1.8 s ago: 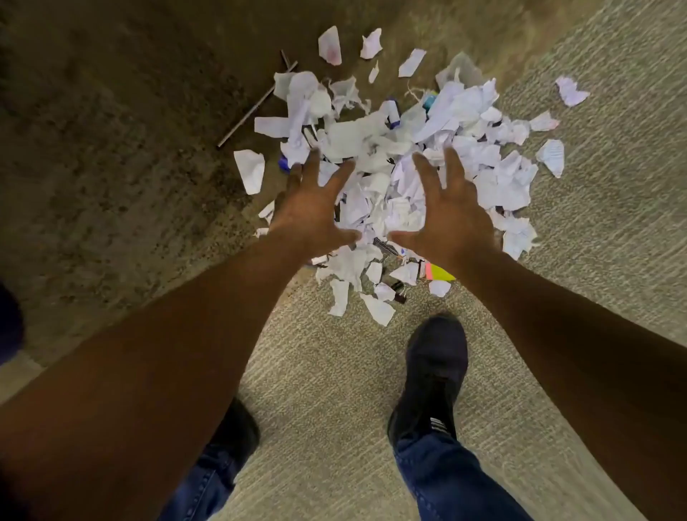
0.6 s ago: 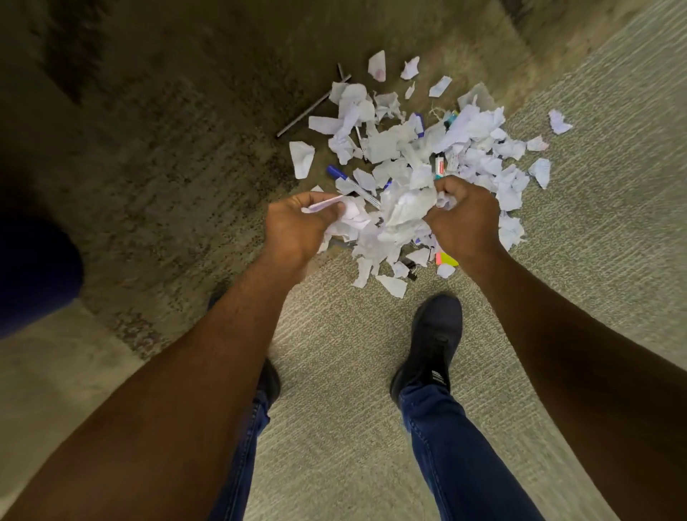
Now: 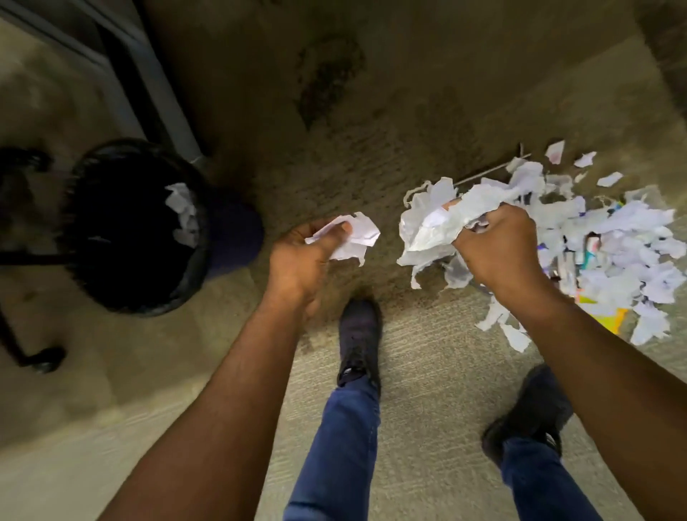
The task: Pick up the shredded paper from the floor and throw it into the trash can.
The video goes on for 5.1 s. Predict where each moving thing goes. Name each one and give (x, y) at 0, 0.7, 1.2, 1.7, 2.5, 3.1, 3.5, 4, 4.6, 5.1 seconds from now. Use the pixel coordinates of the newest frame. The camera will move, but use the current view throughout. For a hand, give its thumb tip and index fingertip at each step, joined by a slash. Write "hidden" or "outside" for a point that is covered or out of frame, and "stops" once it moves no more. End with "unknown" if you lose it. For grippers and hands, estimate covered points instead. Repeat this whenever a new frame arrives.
small bunch of white paper scraps: (350, 235) (98, 248) hidden hidden hidden hidden hidden hidden hidden hidden
large bunch of torn white paper: (449, 218) (118, 206) (135, 218) hidden hidden hidden hidden hidden hidden hidden
paper bunch with long strip: hidden hidden hidden hidden (528, 211) (528, 211) (550, 226) (547, 240) (481, 225) (329, 204)
bunch of printed paper scraps: hidden hidden hidden hidden (651, 240) (651, 240) (638, 250) (670, 269) (628, 259) (403, 226)
left hand: (348, 228)/(338, 225) (92, 239)/(94, 241) (104, 245)/(116, 237) (175, 247)/(184, 240) (492, 301)/(487, 269) (539, 265)/(562, 209) (538, 256)/(560, 233) (558, 252)/(566, 239) (502, 243)/(498, 235) (326, 223)/(317, 208)
right hand: (447, 228)/(452, 225) (133, 204)/(136, 199) (153, 249)/(133, 223) (280, 274)/(272, 274) (550, 317)/(560, 293) (601, 264)/(634, 216) (624, 266)/(615, 239) (640, 268)/(643, 258) (586, 252)/(592, 240) (395, 232)/(385, 208)

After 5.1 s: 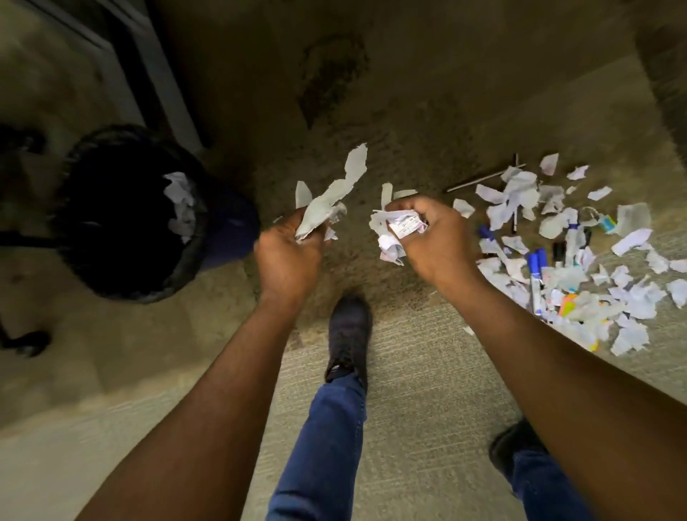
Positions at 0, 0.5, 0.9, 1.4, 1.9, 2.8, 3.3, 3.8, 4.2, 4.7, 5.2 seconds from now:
paper bunch with long strip: (325, 202) (103, 223) (121, 246) hidden hidden hidden hidden hidden hidden hidden hidden
bunch of printed paper scraps: (395, 226) (116, 212) (89, 225) hidden hidden hidden hidden hidden hidden hidden hidden
bunch of torn white paper: hidden hidden hidden hidden hidden (509, 292) (509, 292) (526, 299) (502, 283) (495, 283) (523, 296)
bunch of torn white paper: hidden hidden hidden hidden hidden (611, 313) (611, 313) (577, 293) (588, 301) (627, 299) (658, 307)
left hand: (321, 220)/(313, 204) (99, 244)/(92, 238) (120, 253)/(96, 237) (166, 259)/(164, 238) (353, 289)/(341, 268) (507, 326)/(501, 282) (497, 306)/(509, 273) (506, 296)/(510, 283) (480, 279)/(480, 264) (479, 275)/(473, 272) (510, 291)/(499, 289)
right hand: (388, 232)/(380, 208) (158, 211)/(139, 193) (119, 247)/(103, 197) (194, 235)/(198, 207) (381, 280)/(391, 247) (558, 351)/(580, 311) (557, 331)/(570, 274) (570, 309)/(560, 296) (590, 305)/(584, 294) (619, 309)/(632, 290) (642, 305)/(653, 298)

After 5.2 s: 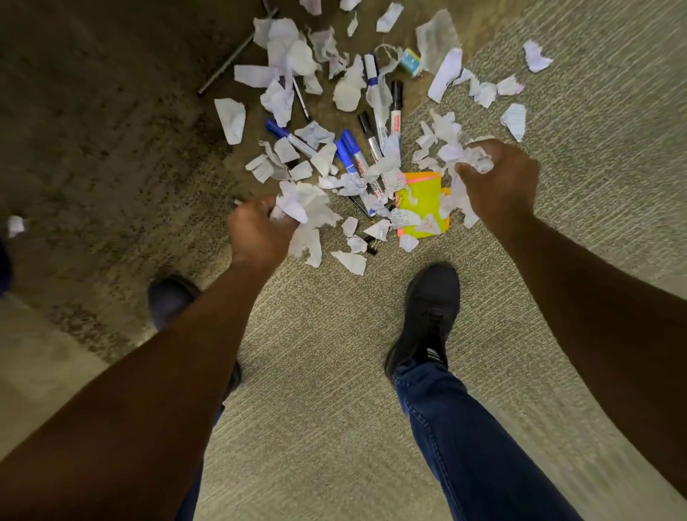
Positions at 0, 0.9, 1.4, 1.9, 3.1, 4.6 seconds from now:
bunch of torn white paper: (303, 211) (7, 235) outside outside hidden hidden
bunch of torn white paper: (462, 159) (146, 186) outside outside hidden hidden
bunch of flat paper scraps: hidden hidden hidden hidden (152, 135) (214, 118)
left hand: (300, 208)/(292, 208) (51, 226)/(45, 212) outside outside (28, 253)/outside (240, 143)/(237, 129)
right hand: (457, 161)/(470, 146) (199, 182)/(205, 160) outside outside (122, 243)/(126, 196) (302, 186)/(290, 176)

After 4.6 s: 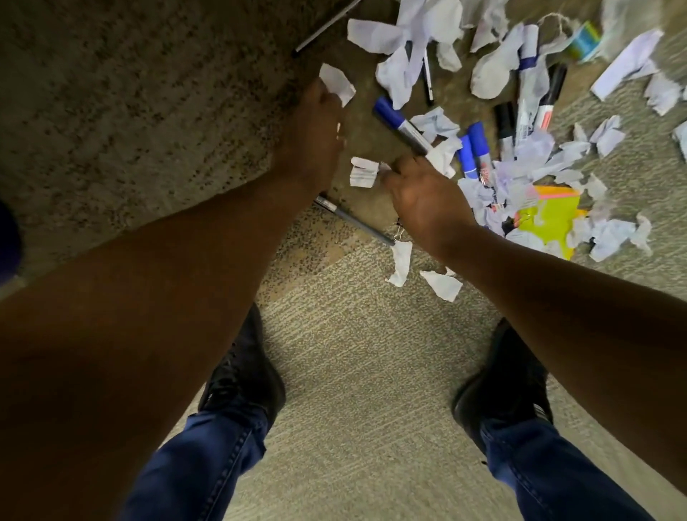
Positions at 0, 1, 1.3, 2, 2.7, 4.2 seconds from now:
bunch of flat paper scraps: (337, 86) (349, 75) (346, 95) (340, 88) (404, 64) hidden
bunch of crumpled paper scraps: (435, 129) (429, 163) (444, 189) (473, 64) (440, 35) outside
blue-capped white marker: (408, 130) (397, 155) (391, 178) stops
left hand: (337, 124)/(333, 104) (337, 88)/(333, 68) (348, 108)/(336, 102) (328, 97)/(332, 96) (397, 55)/(391, 42) unknown
right hand: (407, 188)/(391, 172) (430, 168)/(426, 146) (453, 182)/(450, 166) (489, 65)/(484, 31) (465, 60)/outside outside

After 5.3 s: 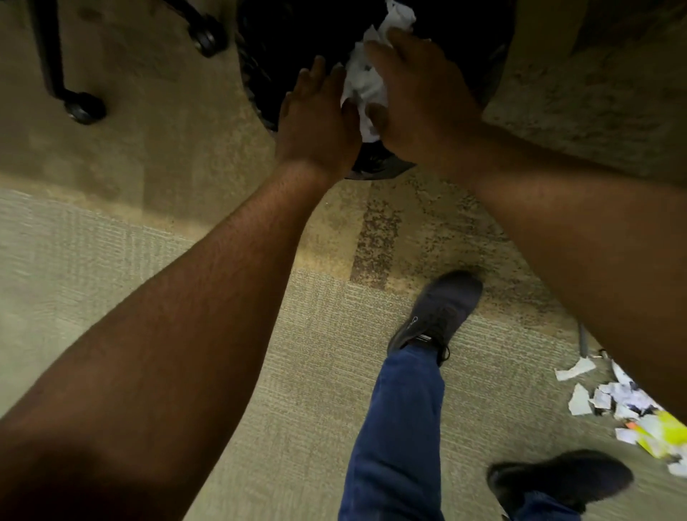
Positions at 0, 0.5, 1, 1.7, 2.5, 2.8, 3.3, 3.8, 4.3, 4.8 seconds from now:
small wad of paper scraps: hidden hidden outside (679, 344) (624, 397) (625, 389) outside (670, 295) (454, 106) (367, 77)
wad of white paper scraps: hidden hidden outside outside (627, 421) (647, 421) outside outside (654, 117) (403, 50)
left hand: (346, 93)/(342, 68) (510, 198)/(497, 154) (658, 363)/(656, 341) (654, 340)/(668, 331) (605, 389)/(614, 384) (612, 388)/(617, 385) outside (669, 297)/(682, 289) (457, 107)/(461, 98) (347, 85)/(336, 8)
right hand: (366, 105)/(370, 37) (553, 226)/(577, 188) (681, 417)/outside (654, 405)/(678, 380) (604, 414)/(605, 394) (632, 429)/(627, 415) outside outside (592, 117)/(593, 104) (414, 72)/outside

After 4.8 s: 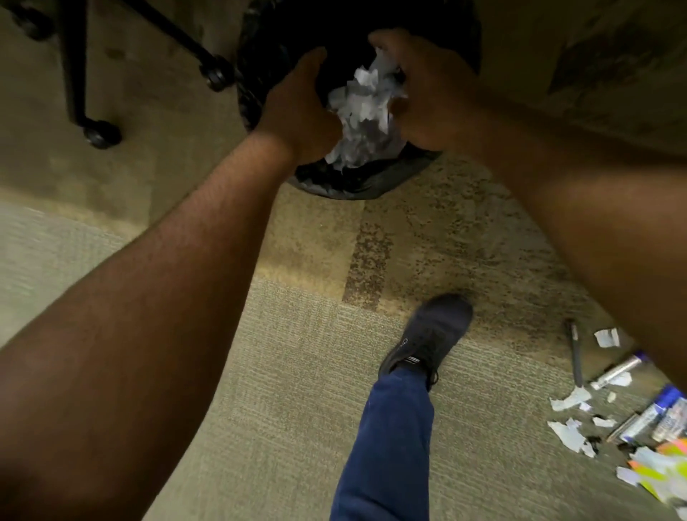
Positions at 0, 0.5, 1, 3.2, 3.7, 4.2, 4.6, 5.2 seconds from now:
left hand: (330, 114)/(322, 49) (453, 180)/(444, 140) (622, 372)/(617, 345) outside outside outside outside outside
right hand: (389, 103)/(376, 30) (544, 231)/(566, 186) outside outside outside outside outside outside

